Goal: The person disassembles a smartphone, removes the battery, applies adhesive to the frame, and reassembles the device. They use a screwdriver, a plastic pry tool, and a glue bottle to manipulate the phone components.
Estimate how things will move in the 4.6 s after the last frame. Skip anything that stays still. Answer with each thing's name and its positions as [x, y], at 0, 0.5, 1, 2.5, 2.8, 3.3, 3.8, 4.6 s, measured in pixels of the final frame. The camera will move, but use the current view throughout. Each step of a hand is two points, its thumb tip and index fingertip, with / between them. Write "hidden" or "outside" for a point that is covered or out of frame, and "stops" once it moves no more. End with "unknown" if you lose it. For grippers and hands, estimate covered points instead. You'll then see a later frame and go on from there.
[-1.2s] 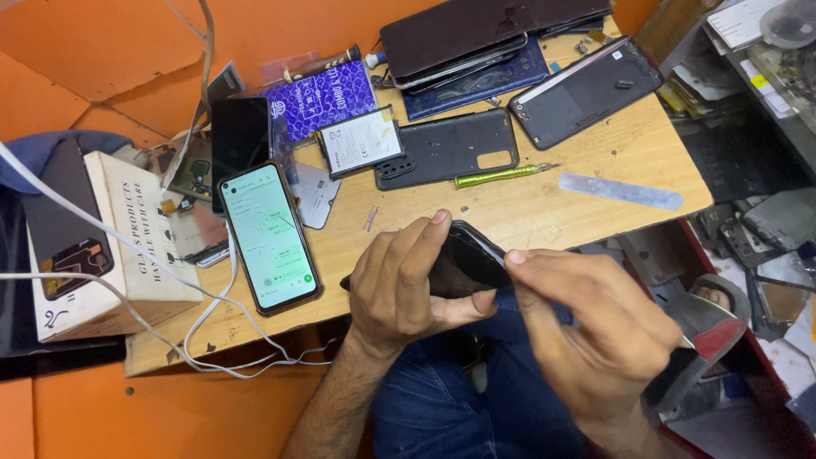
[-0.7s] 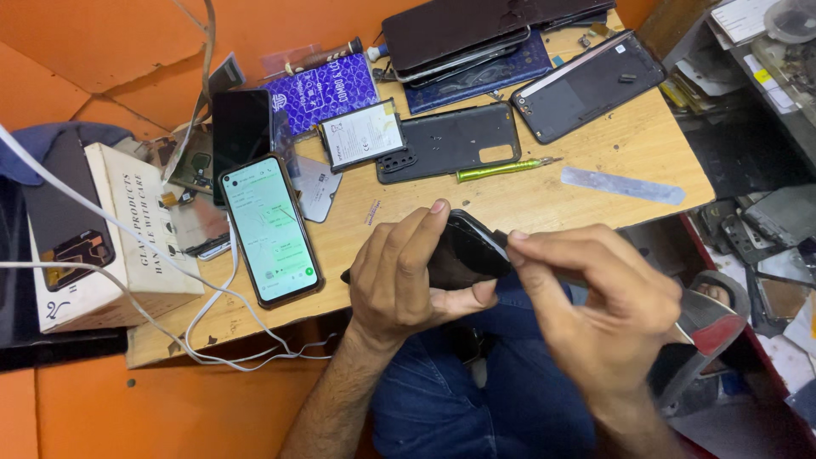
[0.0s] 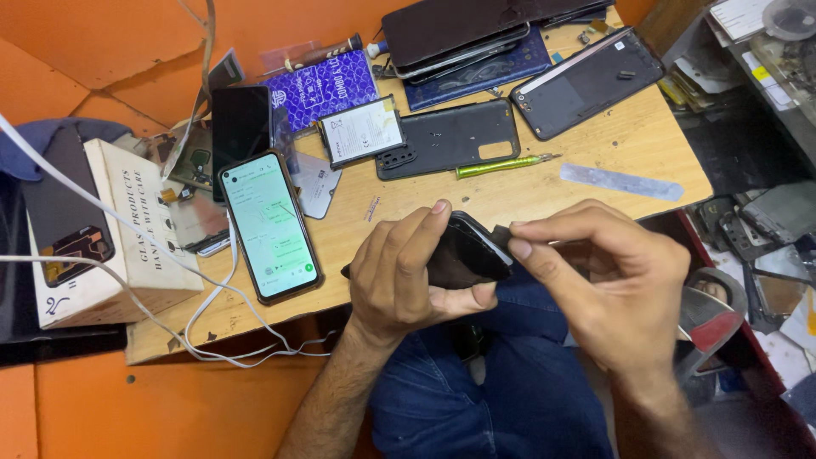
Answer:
black smartphone: [462, 255] [455, 257] [459, 201] [435, 170] [442, 156] [429, 147] stops
thin black pry tool: [501, 236] [488, 236] [497, 156] [481, 126] [480, 113] [465, 97] stops
glue bottle with green nozzle: hidden hidden hidden outside [780, 220] [593, 105] [588, 99] [607, 120]
left hand: [504, 285]/[436, 211] [503, 283]/[437, 216] [513, 221]/[460, 154] [468, 207]/[439, 107] [479, 189]/[434, 94] [476, 177]/[416, 87] [470, 176]/[408, 87] [475, 183]/[414, 94]
right hand: [523, 247]/[525, 224] [507, 243]/[508, 216] [609, 179]/[621, 134] outside [765, 232]/outside [603, 156]/[589, 94] [621, 153]/[566, 120] [645, 185]/[581, 150]

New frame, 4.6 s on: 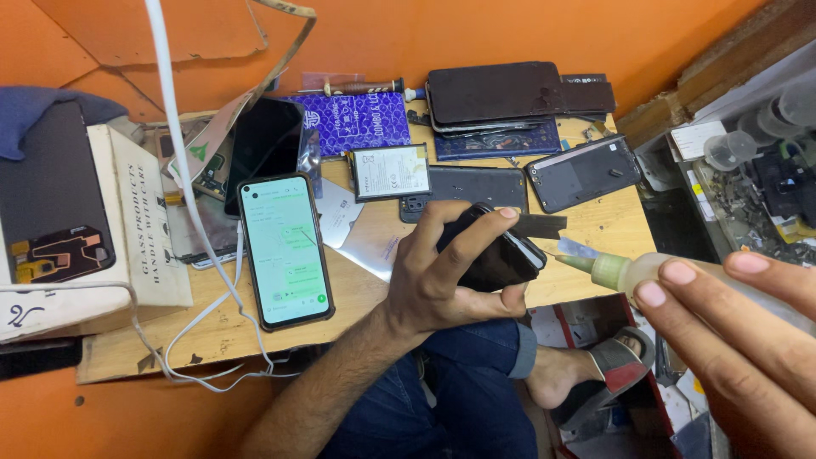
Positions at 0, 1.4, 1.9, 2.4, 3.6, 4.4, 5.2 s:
black smartphone: [500, 255] [495, 263] [484, 273] [501, 270] [500, 268] [488, 262] [486, 256]
thin black pry tool: [541, 226] [535, 231] [502, 235] [542, 234] [523, 254] [532, 271] [537, 270]
glue bottle with green nozzle: [663, 280] [659, 334] hidden hidden hidden hidden hidden
left hand: [525, 285]/[509, 215] [532, 305]/[500, 224] [519, 318]/[471, 231] [526, 291]/[507, 228] [533, 301]/[509, 247] [529, 294]/[495, 239] [526, 279]/[495, 227]
right hand: [682, 335]/[646, 302] [658, 352]/[704, 317] outside [783, 388]/[811, 390] [530, 249]/[531, 224] [547, 277]/[552, 256] [546, 275]/[557, 255]

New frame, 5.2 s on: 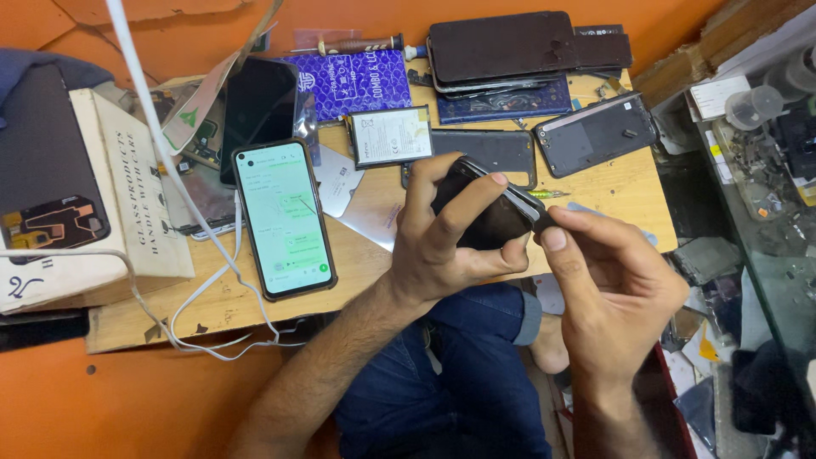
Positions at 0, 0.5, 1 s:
left hand: [532, 237]/[499, 180] [525, 235]/[496, 177] [517, 246]/[468, 147]
right hand: [553, 231]/[565, 210] [543, 229]/[551, 222] [542, 245]/[548, 238]

